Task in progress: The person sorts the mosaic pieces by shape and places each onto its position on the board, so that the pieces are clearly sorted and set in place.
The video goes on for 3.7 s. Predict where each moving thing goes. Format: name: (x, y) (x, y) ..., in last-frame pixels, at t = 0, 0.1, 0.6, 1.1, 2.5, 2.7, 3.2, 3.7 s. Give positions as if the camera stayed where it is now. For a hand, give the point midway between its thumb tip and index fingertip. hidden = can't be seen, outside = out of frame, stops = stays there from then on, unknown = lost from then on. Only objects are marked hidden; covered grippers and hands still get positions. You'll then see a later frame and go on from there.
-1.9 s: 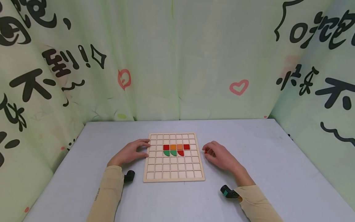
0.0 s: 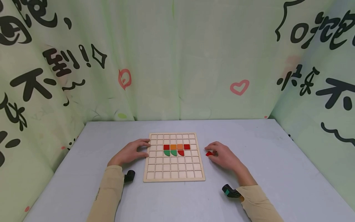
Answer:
red quarter-circle mosaic piece: (209, 154) (209, 154) (207, 154) (202, 148) (187, 153) stops
right hand: (211, 152) (213, 152) (211, 154) (205, 149) (193, 153) stops

